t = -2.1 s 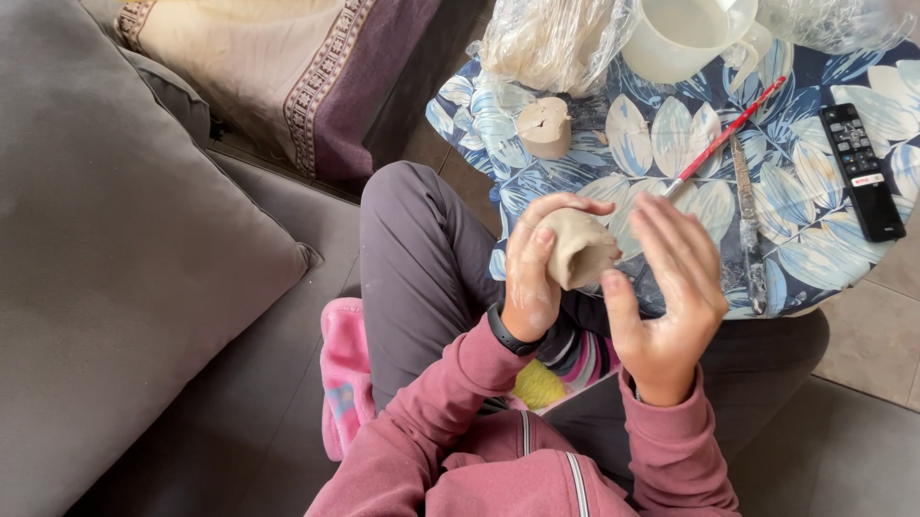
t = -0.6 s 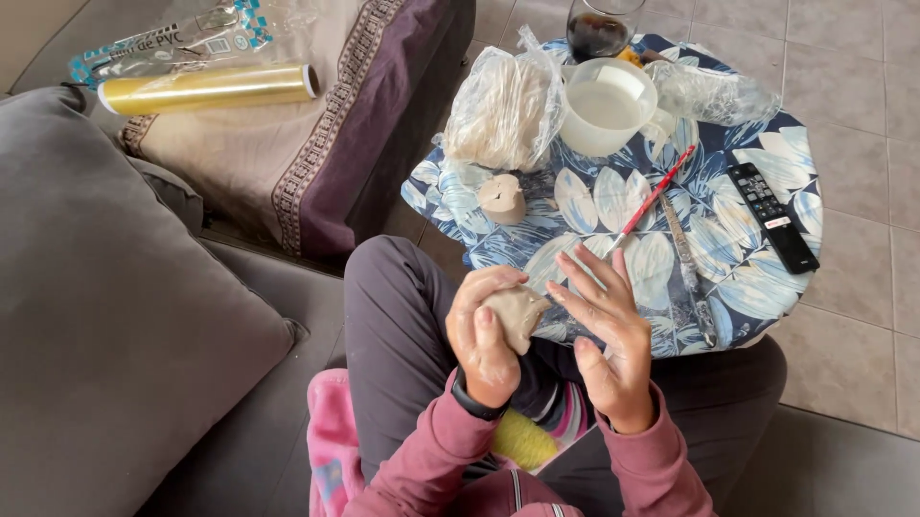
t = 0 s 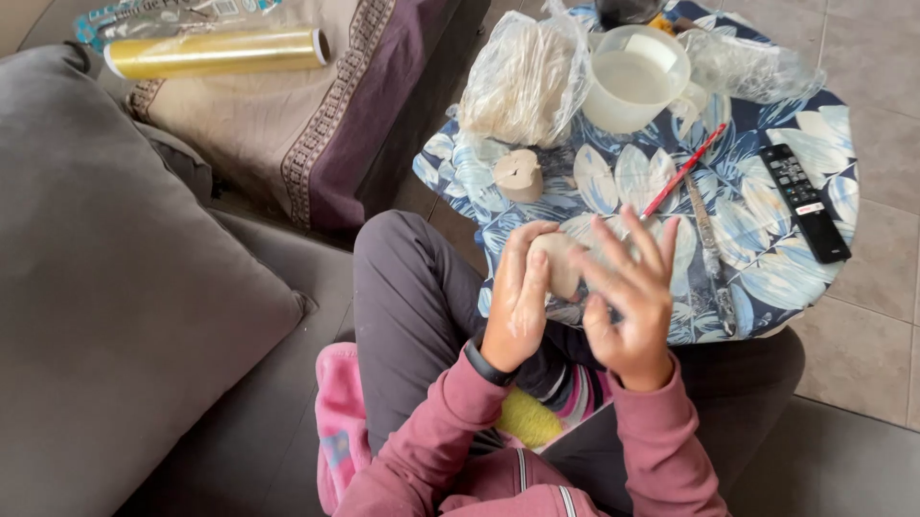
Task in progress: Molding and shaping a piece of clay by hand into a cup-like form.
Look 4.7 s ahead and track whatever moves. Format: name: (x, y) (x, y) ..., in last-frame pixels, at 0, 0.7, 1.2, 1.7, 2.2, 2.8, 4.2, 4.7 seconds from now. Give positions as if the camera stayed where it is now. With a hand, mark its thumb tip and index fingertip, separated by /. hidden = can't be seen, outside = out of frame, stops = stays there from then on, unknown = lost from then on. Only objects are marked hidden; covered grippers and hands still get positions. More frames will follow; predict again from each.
small hollow clay cup: (558, 267) (576, 272) (562, 262) (560, 270) (567, 272) (567, 307) (572, 298) (556, 295)
left hand: (538, 255)/(554, 229) (570, 275)/(575, 236) (528, 244)/(556, 222) (541, 267)/(564, 234) (524, 247)/(562, 230) (556, 268)/(566, 281) (544, 267)/(557, 275) (528, 258)/(544, 266)
right hand: (592, 289)/(563, 250) (604, 301)/(572, 274) (636, 298)/(600, 278) (571, 316)/(554, 259) (592, 327)/(556, 317) (573, 309)/(584, 244) (555, 310)/(587, 231) (584, 301)/(592, 230)

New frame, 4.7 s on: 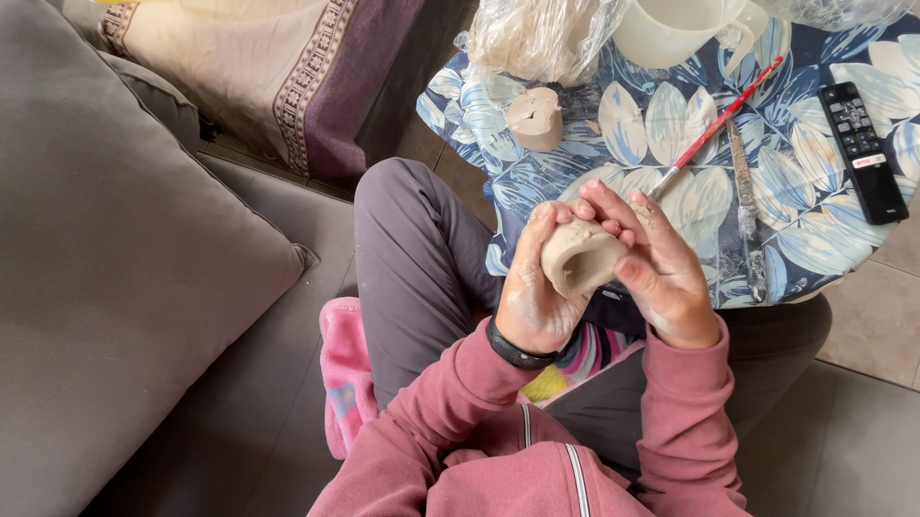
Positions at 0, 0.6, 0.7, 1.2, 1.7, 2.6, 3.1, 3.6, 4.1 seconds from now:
small hollow clay cup: (582, 258) (607, 266) (602, 267) (589, 254) (597, 261) (553, 244) (579, 195) (594, 181) (625, 207)
left hand: (553, 214)/(571, 224) (574, 225)/(590, 236) (571, 224)/(591, 234) (548, 214)/(572, 223) (562, 214)/(589, 220) (519, 193)/(542, 204) (577, 211)/(554, 154) (608, 207)/(586, 145) (632, 230)/(626, 166)
right hand: (615, 266)/(632, 184) (588, 272)/(684, 166) (621, 244)/(681, 166) (567, 301)/(645, 152) (625, 250)/(650, 159) (619, 259)/(646, 161) (615, 232)/(616, 187) (750, 161)/(734, 140) outside

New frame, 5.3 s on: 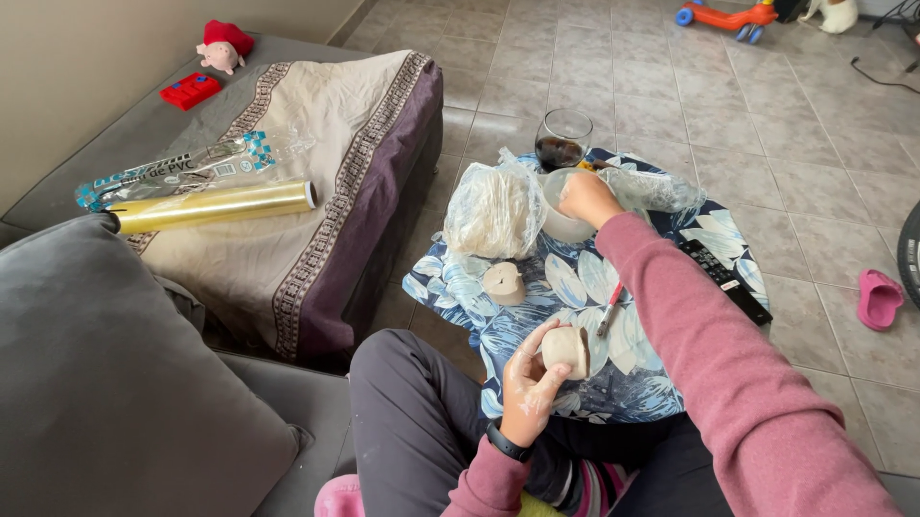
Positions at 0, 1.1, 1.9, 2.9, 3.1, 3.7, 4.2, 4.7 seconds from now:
small hollow clay cup: (565, 352) (571, 352) (568, 347) (564, 350) (558, 343) (561, 298) (622, 283) (562, 275)
left hand: (567, 373)/(555, 322) (574, 371)/(561, 322) (560, 361)/(555, 324) (559, 359)/(548, 312) (569, 371)/(533, 305) (559, 299)/(555, 273) (615, 290)/(615, 246) (521, 251)/(564, 254)
right hand: (569, 204)/(572, 208) (574, 207)/(561, 204) (568, 201)/(571, 197) (598, 179)/(592, 173) (587, 186)/(585, 182) (622, 321)/(572, 279) (711, 313)/(625, 253) (585, 364)/(553, 292)

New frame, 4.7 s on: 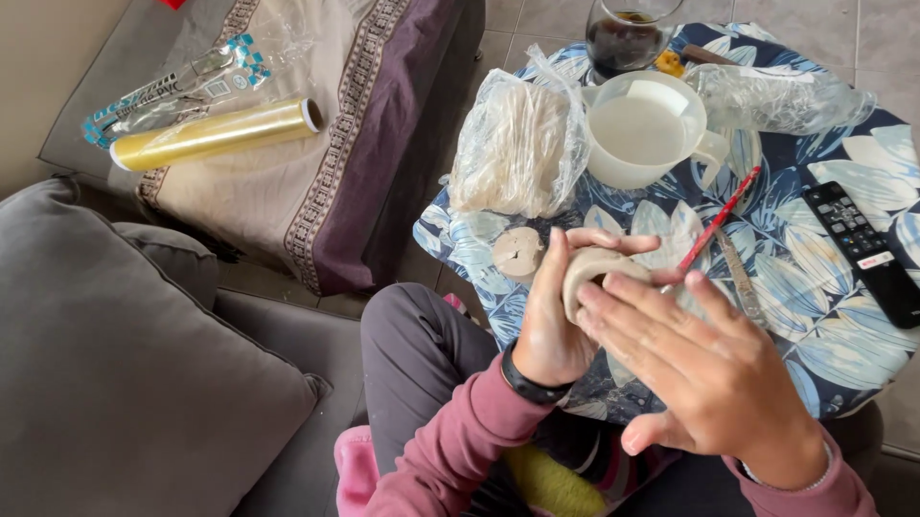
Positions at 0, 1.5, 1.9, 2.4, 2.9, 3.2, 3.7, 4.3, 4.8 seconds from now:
small hollow clay cup: (601, 283) (576, 290) (581, 309) (588, 315) (558, 323) (637, 319) (635, 343) (604, 325) (546, 304)
left hand: (550, 232)/(609, 242) (534, 251)/(548, 251) (570, 264)/(583, 253) (585, 251)/(612, 270) (484, 286)/(548, 275) (655, 347)/(677, 273) (571, 295)/(641, 281) (569, 277)/(609, 296) (510, 256)/(535, 268)
right hand: (611, 439)/(583, 310) (693, 361)/(596, 286) (678, 346)/(598, 254) (561, 445)/(548, 348) (636, 309)/(567, 264) (672, 283)/(618, 260) (657, 322)/(629, 308) (559, 474)/(577, 407) (627, 370)/(579, 310)

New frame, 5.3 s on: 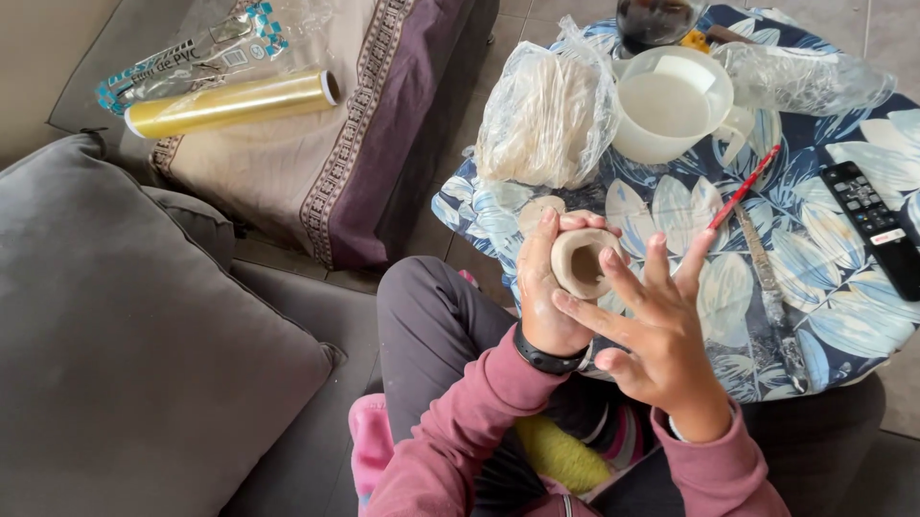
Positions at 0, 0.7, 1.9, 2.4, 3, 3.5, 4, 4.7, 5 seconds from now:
small hollow clay cup: (585, 263) (605, 281) (658, 287) (687, 292) (667, 314) (701, 370) (714, 373) (721, 328) (748, 357)
left hand: (544, 218)/(582, 230) (580, 241)/(608, 250) (676, 292)/(689, 261) (659, 259)/(673, 224) (652, 281)/(690, 283) (719, 377)/(743, 381) (720, 359)/(742, 362) (685, 349)/(646, 228) (792, 410)/(832, 319)
right hand: (597, 358)/(554, 296) (663, 338)/(621, 255) (710, 262)/(672, 266) (748, 281)/(706, 230) (681, 327)/(712, 223) (875, 329)/(836, 211) (845, 400)/(859, 262) (860, 276)/(811, 191) (853, 293)/(801, 227)

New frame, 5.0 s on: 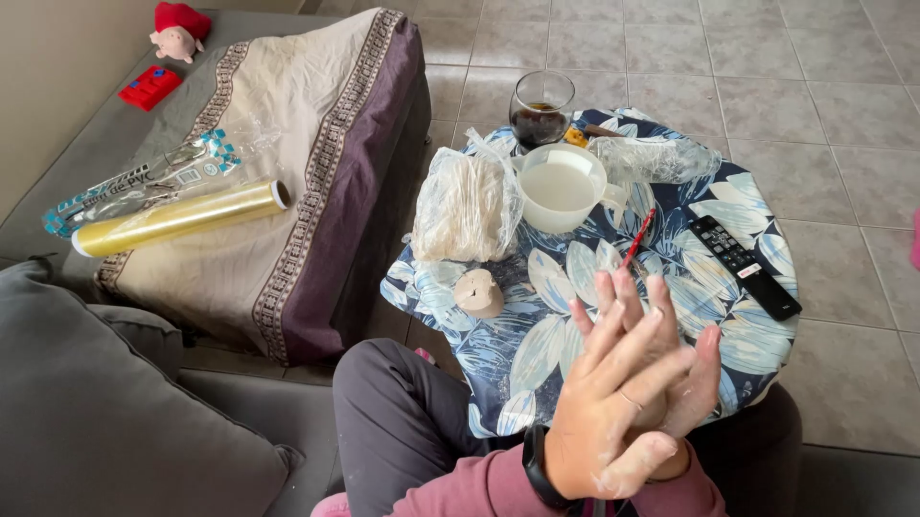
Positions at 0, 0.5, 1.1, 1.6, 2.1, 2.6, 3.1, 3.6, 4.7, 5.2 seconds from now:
small hollow clay cup: (643, 399) (637, 388) (613, 415) (597, 390) (605, 401) (598, 380) (592, 386) (507, 346) (568, 389) (566, 381)
left hand: (674, 439)/(687, 357) (618, 409)/(661, 330) (614, 399)/(605, 292) (556, 335)/(582, 265) (596, 353)/(601, 278) (547, 309)/(574, 265) (566, 321)/(585, 281) (461, 299)/(487, 243) (528, 328)/(560, 296) (529, 363)/(525, 290)
right hand: (712, 333)/(656, 286) (707, 313)/(657, 281) (684, 403)/(621, 322) (668, 325)/(613, 269) (650, 352)/(598, 292) (646, 305)/(585, 259) (609, 323)/(564, 273) (555, 406)/(544, 345) (627, 425)/(575, 432) (584, 333)/(566, 335)

